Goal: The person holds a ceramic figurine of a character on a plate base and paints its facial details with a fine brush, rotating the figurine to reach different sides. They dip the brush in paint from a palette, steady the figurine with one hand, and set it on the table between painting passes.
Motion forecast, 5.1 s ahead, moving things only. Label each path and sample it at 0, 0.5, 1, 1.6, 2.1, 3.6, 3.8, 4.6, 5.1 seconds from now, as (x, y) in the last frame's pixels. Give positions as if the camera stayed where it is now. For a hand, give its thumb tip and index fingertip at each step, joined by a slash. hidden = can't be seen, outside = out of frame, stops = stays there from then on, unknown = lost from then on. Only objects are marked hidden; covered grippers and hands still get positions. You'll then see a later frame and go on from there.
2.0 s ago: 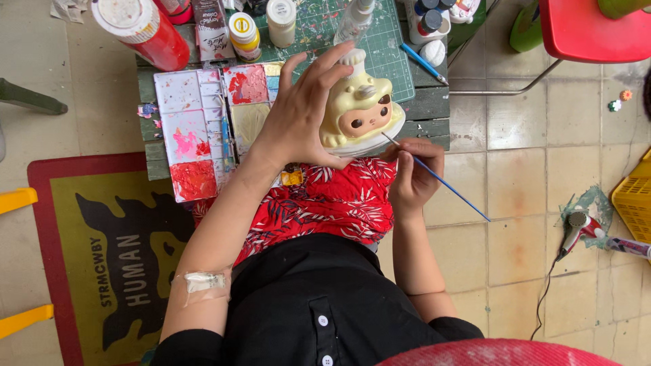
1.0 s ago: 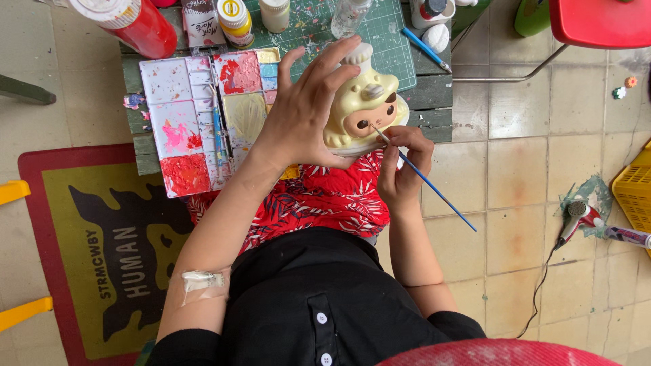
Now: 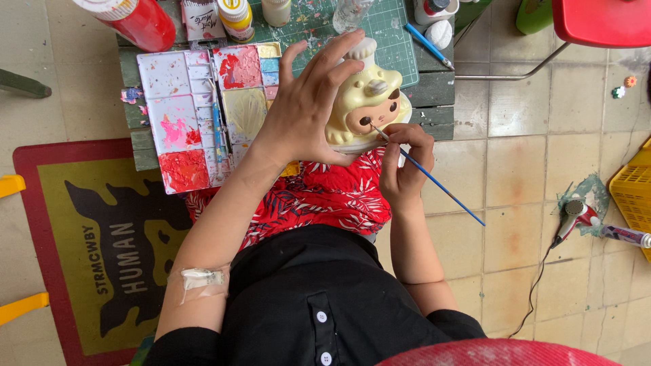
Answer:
fine paintbrush with long blue handle: (428, 175) (428, 179) (434, 177) (409, 191) (410, 189) (417, 187) (417, 187) (461, 136) (445, 109)
left hand: (359, 157)/(356, 66) (359, 159)/(356, 70) (361, 158)/(356, 71) (379, 153)/(360, 85) (377, 153)/(357, 84) unknown
right hand: (395, 140)/(398, 136) (393, 143)/(396, 141) (398, 146)/(403, 143) (381, 153)/(393, 159) (381, 149)/(394, 154) (384, 148)/(397, 153) (385, 148)/(397, 153) (421, 118)/(426, 116) (411, 83)/(426, 79)

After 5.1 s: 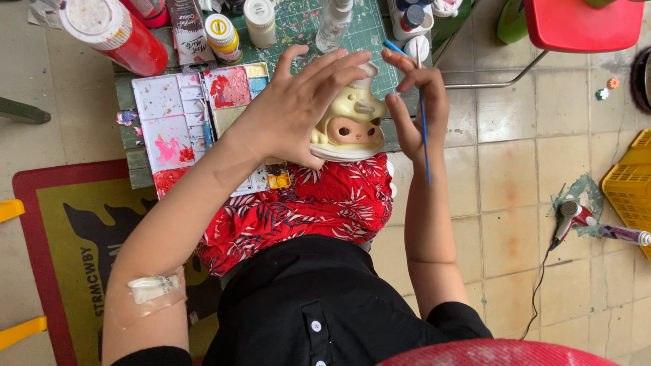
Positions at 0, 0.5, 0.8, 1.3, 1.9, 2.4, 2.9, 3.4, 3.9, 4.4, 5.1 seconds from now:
pale yellow ceramic figurine on white base: (350, 115) (341, 113) (345, 114) (350, 106) (352, 100) (353, 101) (352, 101) (348, 90) (353, 66) stops
fine paintbrush with long blue handle: (423, 117) (432, 107) (433, 133) (431, 203) (338, 183) (317, 176) (313, 178) (466, 72) (453, 46) (449, 49) (449, 53)
left hand: (318, 166)/(361, 72) (306, 142)/(297, 53) (342, 186)/(290, 77) (332, 162)/(314, 52) (331, 157)/(318, 50) (330, 155)/(317, 50) (330, 156)/(317, 49) (329, 147)/(321, 28) (332, 129)/(330, 6) unknown
right hand: (389, 93)/(404, 89) (389, 84)/(414, 81) (398, 108)/(423, 105) (434, 170)/(430, 151) (308, 174)/(313, 171) (290, 167)/(290, 160) (291, 170)/(291, 165) (418, 56)/(405, 65) (399, 41)/(392, 55) (393, 40)/(387, 58) (391, 44)/(386, 60)

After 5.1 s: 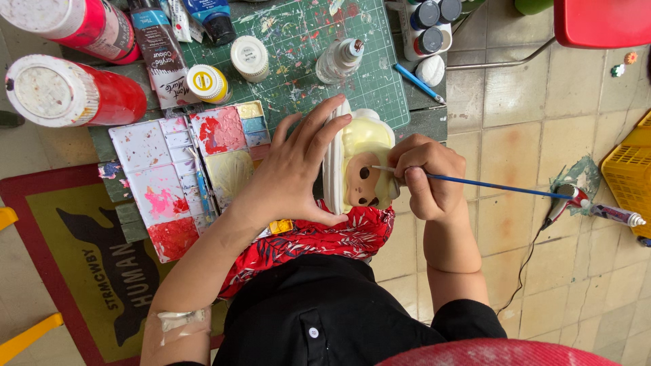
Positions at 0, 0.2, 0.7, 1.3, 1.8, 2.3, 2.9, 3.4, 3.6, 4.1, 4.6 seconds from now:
fine paintbrush with long blue handle: (472, 182) (473, 183) (474, 182) (476, 184) (477, 186) (478, 187) (481, 187) (496, 180) (497, 174) (478, 205) (477, 210)
right hand: (409, 161)/(402, 169) (409, 161)/(403, 169) (410, 162)/(404, 170) (412, 163)/(404, 172) (413, 165)/(405, 173) (415, 168)/(406, 176) (416, 168)/(408, 174) (446, 170)/(431, 175) (451, 164)/(435, 167) (416, 178)/(410, 180) (413, 184)/(408, 185)

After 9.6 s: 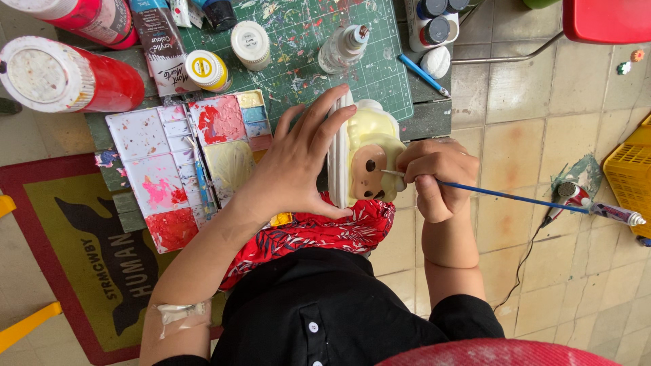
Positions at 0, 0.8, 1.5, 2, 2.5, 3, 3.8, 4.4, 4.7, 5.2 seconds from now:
pale yellow ceramic figurine on white base: (370, 161) (364, 168) (357, 213) (361, 223) (346, 221) (342, 210) (343, 224) (347, 230) stops
fine paintbrush with long blue handle: (485, 191) (476, 183) (431, 173) (406, 167) (432, 184) (385, 245) (409, 238) (420, 253) (415, 259) (408, 269)
left hand: (349, 217)/(350, 109) (364, 222)/(319, 135) (341, 244)/(314, 190) (349, 253)/(343, 191) (343, 249)/(316, 195) (342, 241)/(308, 177) (320, 256)/(329, 203) (328, 259)/(343, 213) (328, 258)/(343, 210) (334, 258)/(347, 213)
right hand: (418, 172)/(411, 174) (473, 152)/(459, 142) (376, 171)/(391, 159) (349, 189)/(367, 148) (418, 167)/(414, 148) (363, 233)/(366, 230) (396, 236)/(385, 232) (407, 243)/(405, 237) (401, 248)/(395, 241) (377, 247)/(387, 248)

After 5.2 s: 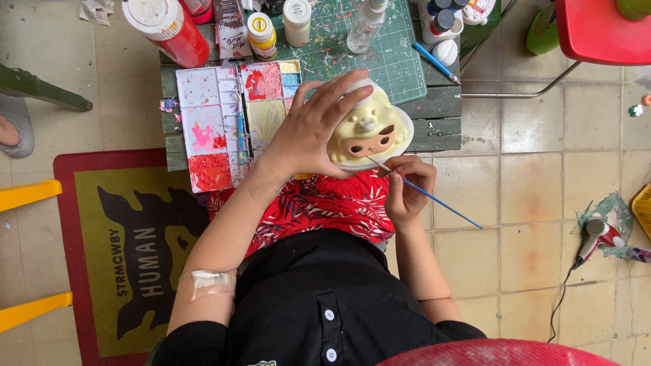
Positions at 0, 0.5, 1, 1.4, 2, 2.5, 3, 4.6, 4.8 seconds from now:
pale yellow ceramic figurine on white base: (368, 128) (370, 122) (363, 114) (366, 115) (364, 104) (363, 100) (365, 108) stops
fine paintbrush with long blue handle: (425, 193) (456, 183) (461, 183) (431, 200) (343, 170) (338, 170) (435, 178) (413, 188) (413, 187)
left hand: (351, 178)/(367, 90) (352, 174)/(362, 75) (344, 169)/(346, 63) (348, 169)/(350, 63) (347, 158)/(357, 48) (346, 155)/(355, 44) (347, 161)/(353, 53) (350, 165)/(354, 63) (350, 164)/(353, 62)
right hand: (394, 171)/(403, 170) (439, 155)/(440, 143) (453, 153)/(443, 140) (403, 181)/(398, 172) (319, 162)/(320, 157) (319, 162)/(319, 158) (393, 151)/(408, 151) (375, 146)/(390, 151) (376, 145)/(391, 150)

